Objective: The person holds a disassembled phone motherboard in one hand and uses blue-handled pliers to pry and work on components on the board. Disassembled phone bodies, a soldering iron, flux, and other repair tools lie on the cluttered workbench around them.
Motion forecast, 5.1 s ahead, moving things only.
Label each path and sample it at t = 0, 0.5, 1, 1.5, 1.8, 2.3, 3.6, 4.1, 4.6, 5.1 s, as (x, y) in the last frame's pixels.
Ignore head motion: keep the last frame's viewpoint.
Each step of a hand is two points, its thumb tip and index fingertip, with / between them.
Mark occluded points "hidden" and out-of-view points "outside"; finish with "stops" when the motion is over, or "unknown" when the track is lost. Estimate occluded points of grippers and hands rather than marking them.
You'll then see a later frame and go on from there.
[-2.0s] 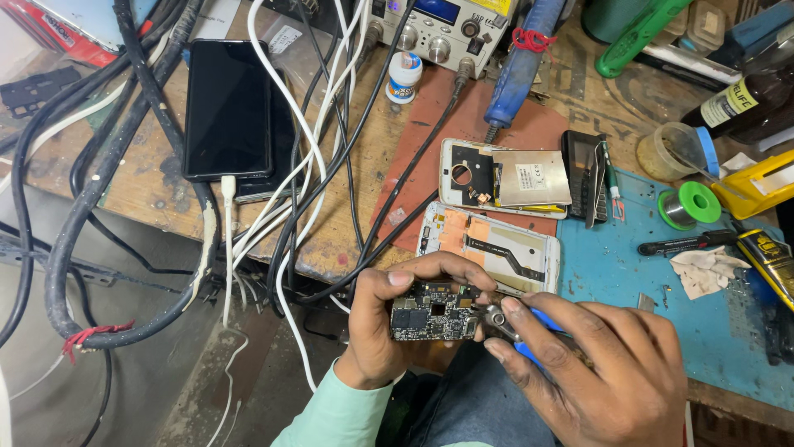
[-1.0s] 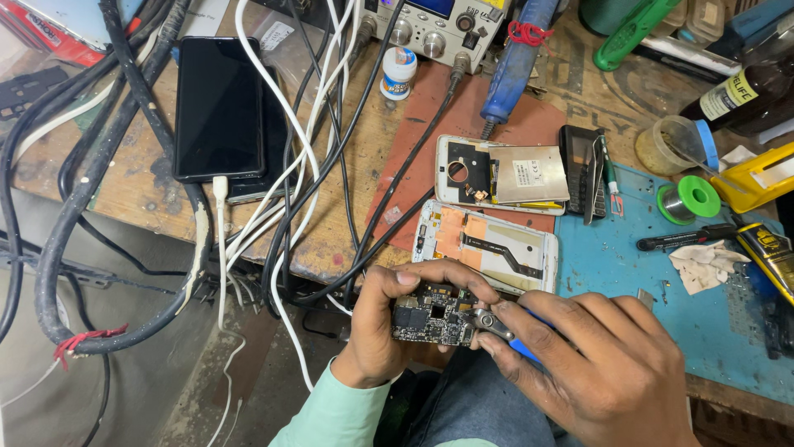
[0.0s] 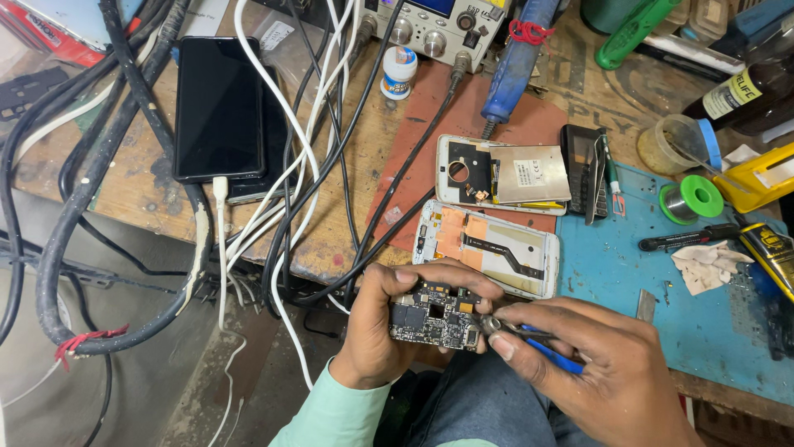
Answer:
black phone motherboard: (434, 315) (425, 308) (424, 307) (423, 301) (443, 320) (444, 322) (445, 337) (446, 334) (436, 312) (429, 306)
blue-handled pliers: (528, 339) (520, 387) (525, 375) (538, 363) (538, 353) (518, 341) (516, 351) (536, 360) (528, 390) (549, 374)
left hand: (400, 268)/(484, 284) (385, 262)/(475, 278) (384, 264)/(474, 278) (384, 258)/(471, 270) (411, 273)/(494, 287) (420, 278)/(497, 289) (432, 294)/(499, 284) (424, 289)/(499, 280) (406, 277)/(483, 254) (398, 271)/(473, 246)
right hand: (504, 349)/(505, 314) (491, 385)/(505, 351) (500, 376)/(514, 338) (520, 371)/(533, 330) (517, 357)/(541, 324) (505, 349)/(519, 311) (498, 359)/(513, 325) (510, 370)/(521, 330) (506, 392)/(522, 358) (534, 379)/(546, 348)

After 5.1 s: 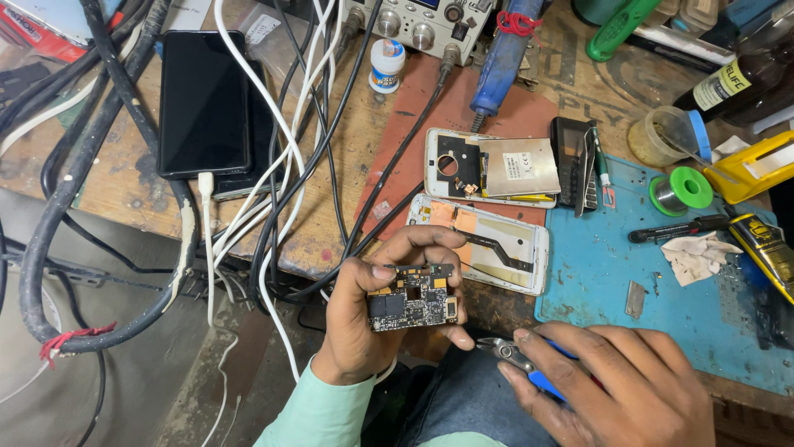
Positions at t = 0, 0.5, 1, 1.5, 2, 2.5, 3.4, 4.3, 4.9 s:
black phone motherboard: (413, 299) (430, 305) (424, 302) (424, 300) (423, 303) (410, 296) (408, 300) (412, 304) (406, 318)
blue-handled pliers: (533, 365) (495, 346) (486, 338) (485, 334) (485, 337) (489, 370) (536, 361) (522, 358) (506, 348)
left hand: (381, 265)/(457, 239) (403, 287)/(469, 252) (400, 284)/(464, 249) (402, 282)/(465, 248) (395, 276)/(459, 244) (374, 265)/(445, 234) (367, 272)/(444, 238) (369, 280)/(448, 242) (373, 351)/(419, 262)
right hand: (519, 371)/(530, 339) (473, 345)/(494, 310) (464, 338)/(488, 303) (465, 337)/(486, 302) (465, 337)/(483, 303) (466, 355)/(488, 331) (518, 356)/(543, 324) (499, 358)/(526, 320) (481, 355)/(488, 330)

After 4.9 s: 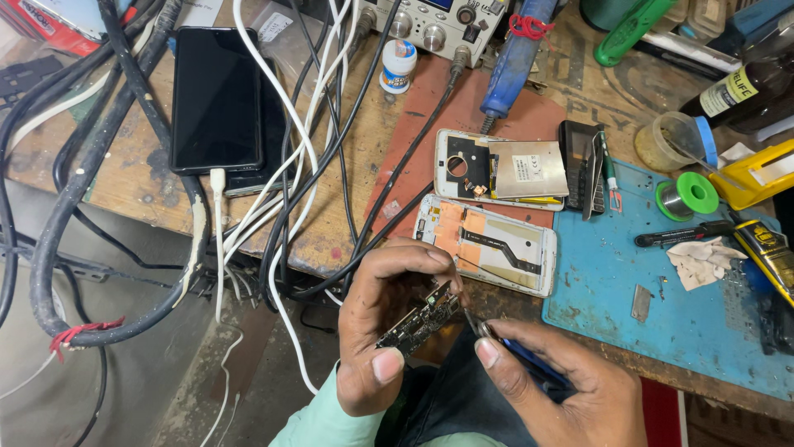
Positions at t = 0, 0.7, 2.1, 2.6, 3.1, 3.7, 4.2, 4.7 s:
black phone motherboard: (422, 317) (438, 347) (413, 318) (410, 319) (409, 317) (407, 313) (398, 304) (401, 296)
blue-handled pliers: (515, 349) (508, 343) (504, 334) (499, 332) (499, 332) (503, 331) (497, 326) (489, 333)
left hand: (392, 349)/(433, 261) (445, 382)/(454, 287) (393, 351)/(411, 265) (388, 346)/(408, 263) (383, 340)/(401, 260) (369, 326)/(398, 252) (350, 301)/(390, 240) (336, 283)/(402, 227)
right hand: (490, 356)/(497, 331) (482, 346)/(494, 328) (473, 336)/(494, 304) (470, 337)/(499, 298) (472, 332)/(496, 298) (474, 329)/(491, 297) (478, 334)/(479, 315) (489, 323)/(469, 326)

